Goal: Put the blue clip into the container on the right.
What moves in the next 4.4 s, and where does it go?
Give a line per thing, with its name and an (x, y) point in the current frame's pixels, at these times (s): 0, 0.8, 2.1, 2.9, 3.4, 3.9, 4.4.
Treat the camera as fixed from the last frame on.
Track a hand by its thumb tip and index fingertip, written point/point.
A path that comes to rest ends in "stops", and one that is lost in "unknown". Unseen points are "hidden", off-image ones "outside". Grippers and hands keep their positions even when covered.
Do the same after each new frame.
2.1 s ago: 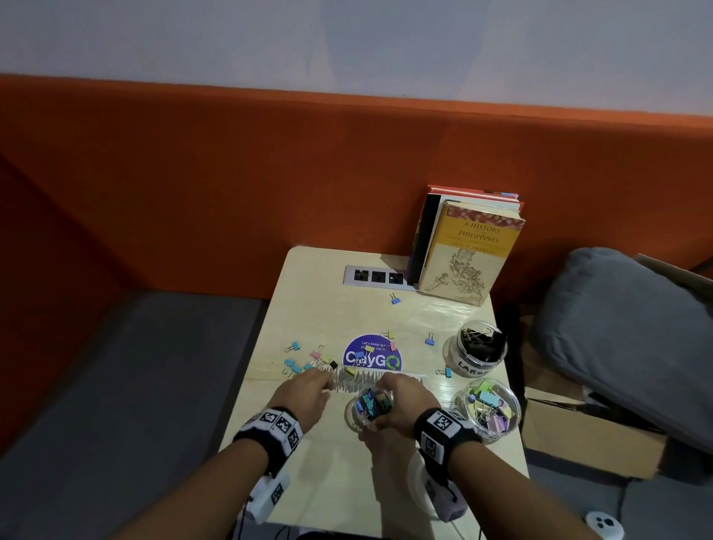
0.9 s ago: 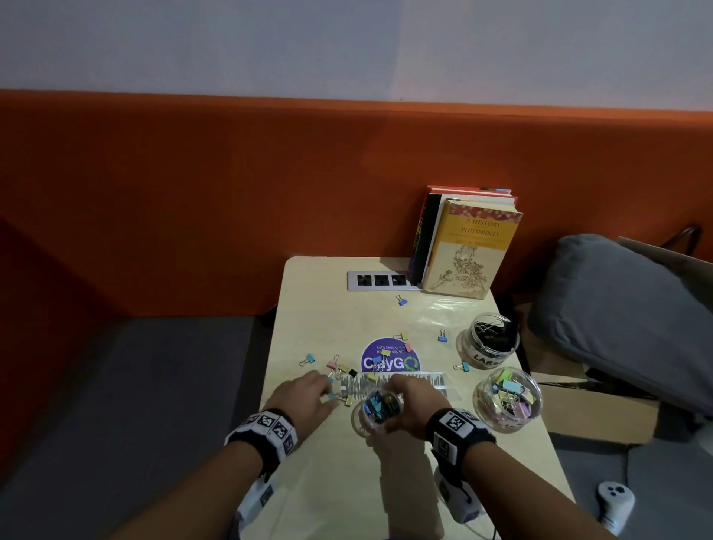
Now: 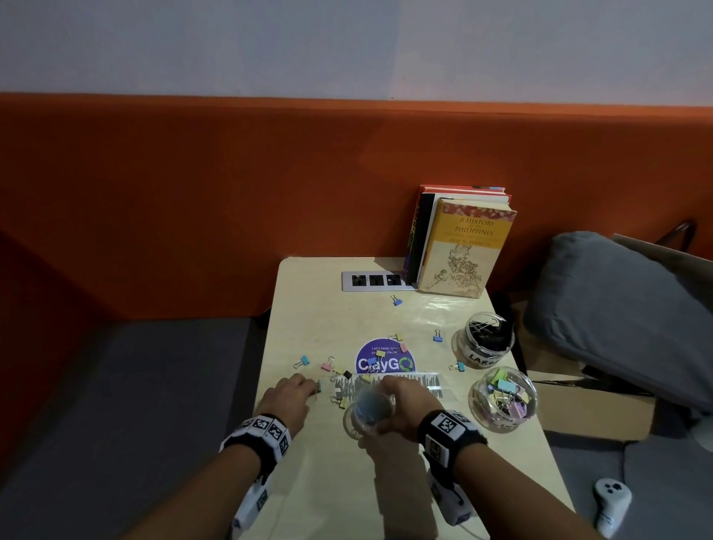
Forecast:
small clear plastic container of clips: (371, 407) (374, 411) (370, 412) (373, 411) (376, 413) (383, 413) (387, 413)
left hand: (305, 400)/(316, 385) (367, 393)/(370, 375) (308, 402)/(314, 402) (370, 397)/(364, 389) (309, 384)/(319, 368) (292, 390)/(303, 376) (382, 399)/(379, 389)
right hand: (374, 428)/(377, 388) (371, 429)/(375, 391) (374, 430)/(376, 390) (372, 430)/(376, 392) (380, 431)/(379, 390) (389, 430)/(385, 390) (387, 430)/(385, 394)

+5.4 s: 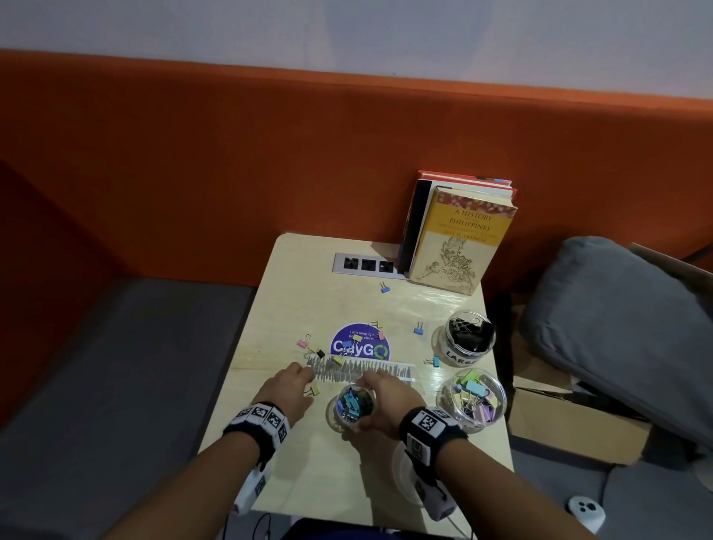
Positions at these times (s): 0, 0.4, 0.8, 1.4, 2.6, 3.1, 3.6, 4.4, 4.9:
small clear plastic container of clips: (354, 405) (357, 407) (362, 403) (309, 390) (285, 391) (284, 390) stops
left hand: (311, 392)/(312, 374) (314, 393)/(320, 379) (362, 413)/(366, 377) (316, 408)/(310, 364) (283, 408)/(286, 368) (282, 414)/(286, 372) (279, 405)/(283, 366) stops
right hand: (356, 423)/(359, 382) (360, 424)/(361, 382) (355, 428)/(357, 380) (346, 402)/(344, 380) (341, 384)/(348, 379) (297, 380)/(301, 368) (321, 371)/(318, 346) (334, 385)/(333, 384) (295, 371)/(293, 366)

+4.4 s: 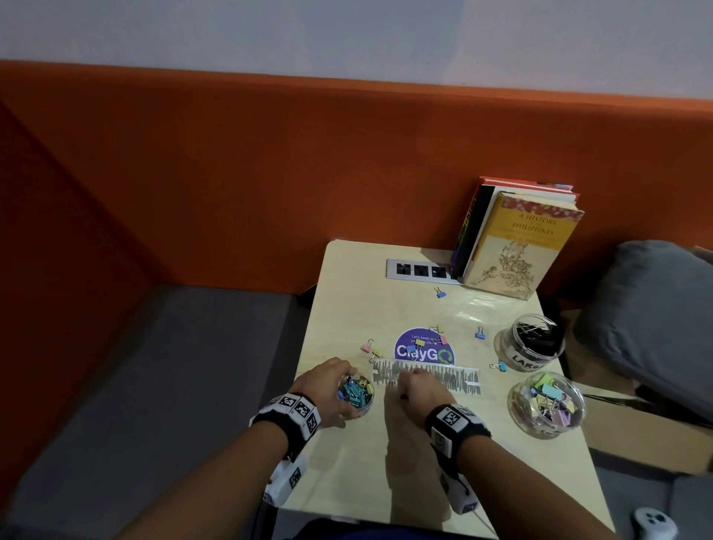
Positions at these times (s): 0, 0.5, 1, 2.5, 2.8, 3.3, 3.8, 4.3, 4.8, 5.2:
small clear plastic container of clips: (355, 393) (353, 392) (355, 393) (355, 393) (355, 393) (353, 393) (338, 382) stops
left hand: (354, 414)/(353, 372) (355, 412)/(353, 373) (354, 411)/(352, 373) (357, 412)/(351, 372) (355, 413)/(350, 373) (352, 414)/(348, 380) (337, 404)/(333, 362) stops
right hand: (407, 389)/(404, 388) (372, 374)/(368, 370) (394, 381)/(375, 352) (377, 354)/(383, 353) (378, 358)/(381, 353) (365, 378)/(364, 368) (375, 369)/(366, 346) (382, 372)/(370, 353) (389, 366)/(375, 350) (386, 355)/(376, 345)

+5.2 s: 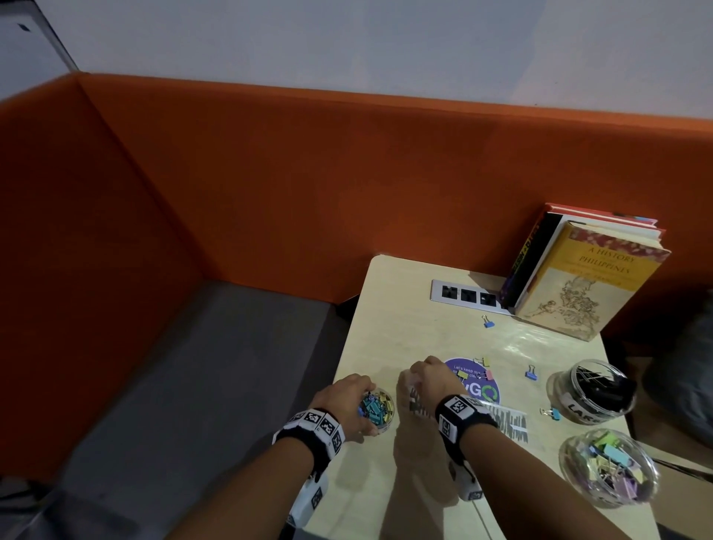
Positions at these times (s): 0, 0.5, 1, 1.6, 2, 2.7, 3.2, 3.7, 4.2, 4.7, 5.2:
small clear plastic container of clips: (377, 410) (390, 415) (428, 419) (428, 419) (429, 411) (421, 406) (419, 407) (411, 412) (417, 414) (510, 428) (509, 427)
left hand: (375, 431)/(371, 387) (388, 437)/(384, 395) (425, 445)/(426, 399) (427, 447)/(426, 399) (427, 440)/(424, 393) (431, 422)/(418, 381) (423, 427)/(416, 383) (415, 435)/(409, 389) (419, 440)/(414, 393) (454, 387)/(468, 380) (442, 387)/(446, 381)
right hand: (425, 383)/(415, 370) (420, 377)/(419, 376) (510, 394)/(515, 383) (532, 421)/(528, 413) (462, 411)/(462, 402) (462, 392)/(449, 369) (471, 394)/(459, 375) (464, 380)/(462, 381) (438, 429)/(429, 390) (507, 448)/(518, 398) (517, 448)/(519, 409)

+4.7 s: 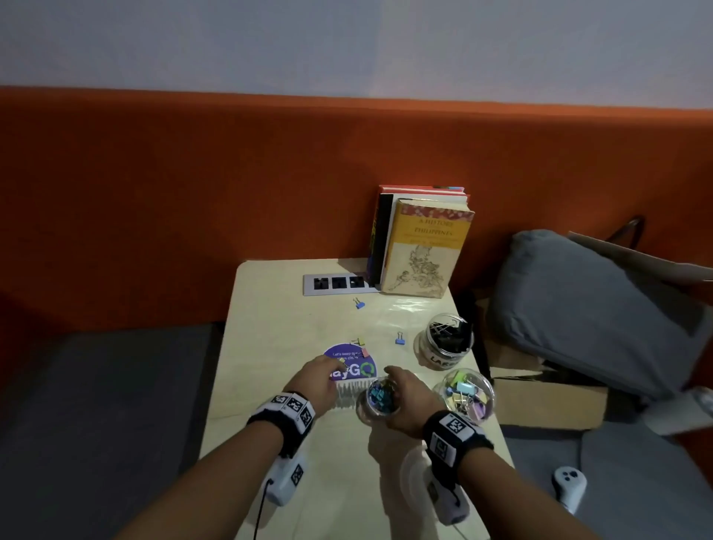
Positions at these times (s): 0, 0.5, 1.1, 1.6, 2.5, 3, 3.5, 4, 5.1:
small clear plastic container of clips: (381, 397) (381, 396) (380, 394) (381, 392) (381, 393) (382, 394) (382, 392) (378, 390) (345, 371)
left hand: (329, 377)/(343, 364) (322, 379)/(328, 371) (355, 375)/(358, 373) (362, 355)/(368, 353) (348, 361)/(348, 360) (388, 370)/(385, 369) (326, 371)/(333, 353) (345, 357)/(343, 350) (351, 384)/(343, 348)
right hand: (380, 417)/(385, 368) (389, 413)/(388, 377) (385, 410)/(385, 378) (387, 409)/(387, 378) (389, 410)/(387, 376) (388, 411)/(387, 377) (390, 410)/(388, 375) (384, 409)/(384, 372) (391, 362)/(394, 329)

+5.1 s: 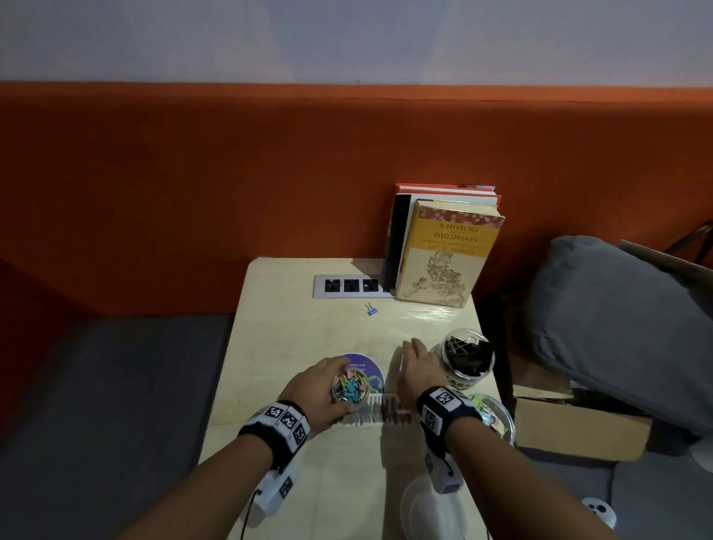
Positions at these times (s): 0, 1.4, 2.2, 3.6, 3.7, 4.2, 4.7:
small clear plastic container of clips: (350, 386) (347, 384) (337, 363) (339, 381) (339, 383) (373, 411) (374, 448)
left hand: (355, 402)/(349, 361) (354, 400)/(347, 362) (338, 371)/(330, 338) (346, 394)/(338, 360) (346, 398)/(340, 361) (378, 433)/(373, 382) (380, 469)/(373, 425)
right hand: (401, 379)/(407, 342) (365, 379)/(364, 372) (368, 335)/(368, 320) (354, 376)/(349, 371) (355, 377)/(350, 373) (381, 431)/(373, 389) (438, 428)/(420, 420)

